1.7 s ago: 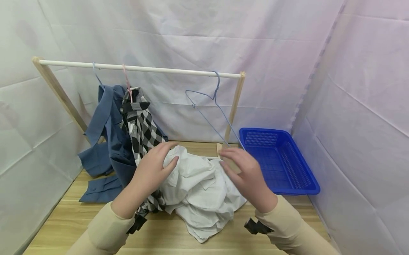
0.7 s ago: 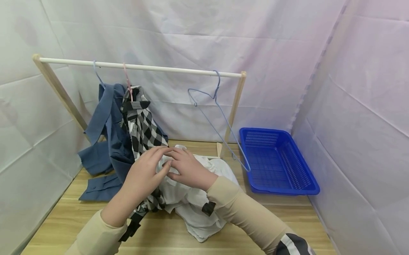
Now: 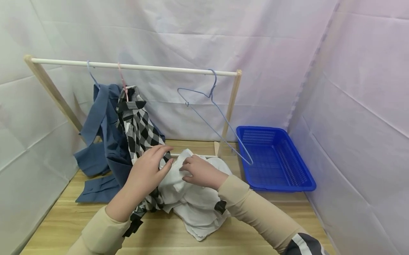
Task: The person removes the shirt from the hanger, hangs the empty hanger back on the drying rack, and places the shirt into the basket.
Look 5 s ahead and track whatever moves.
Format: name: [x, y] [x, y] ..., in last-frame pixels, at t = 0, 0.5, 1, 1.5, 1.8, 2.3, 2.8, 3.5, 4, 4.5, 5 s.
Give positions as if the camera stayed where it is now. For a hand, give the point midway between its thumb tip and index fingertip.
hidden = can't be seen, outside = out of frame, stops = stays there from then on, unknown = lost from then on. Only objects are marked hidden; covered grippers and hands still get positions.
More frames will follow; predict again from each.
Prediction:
white shirt: [195, 193] [199, 193] [198, 194] [200, 193] [200, 192] [199, 189] [202, 190] [220, 186] [234, 189] [258, 182] [279, 165]
left hand: [172, 156] [175, 162] [174, 173] [173, 174] [177, 176] [181, 181] [182, 179] [194, 174] [202, 171] [217, 168] [224, 166]
right hand: [181, 177] [203, 183] [207, 190] [205, 199] [205, 198] [209, 193] [217, 192] [240, 184] [257, 182] [282, 174] [307, 162]

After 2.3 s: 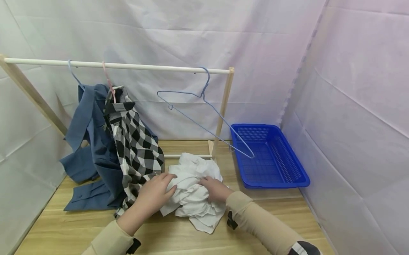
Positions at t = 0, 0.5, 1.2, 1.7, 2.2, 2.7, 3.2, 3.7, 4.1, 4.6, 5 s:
white shirt: [194, 190] [197, 192] [215, 188] [229, 190] [253, 183] [274, 165] [282, 148] [283, 145] [281, 148] [268, 162] [268, 163]
left hand: [175, 184] [176, 182] [188, 176] [197, 172] [211, 169] [219, 167] [227, 163] [228, 164] [227, 166] [223, 167] [221, 169]
right hand: [204, 194] [213, 192] [235, 184] [252, 181] [277, 172] [302, 159] [308, 143] [307, 143] [303, 153] [282, 154] [278, 160]

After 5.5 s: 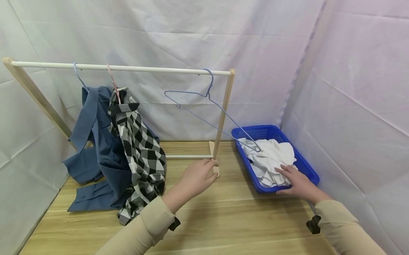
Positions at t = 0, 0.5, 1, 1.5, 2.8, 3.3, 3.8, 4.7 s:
pink hanger: [118, 94] [118, 94] [118, 94] [118, 94] [118, 94] [118, 94] [118, 94] [127, 94]
left hand: [219, 171] [215, 172] [208, 172] [199, 171] [146, 146] [114, 146] unknown
right hand: [278, 182] [275, 185] [262, 182] [257, 181] [184, 156] [149, 153] [130, 158] [153, 141]

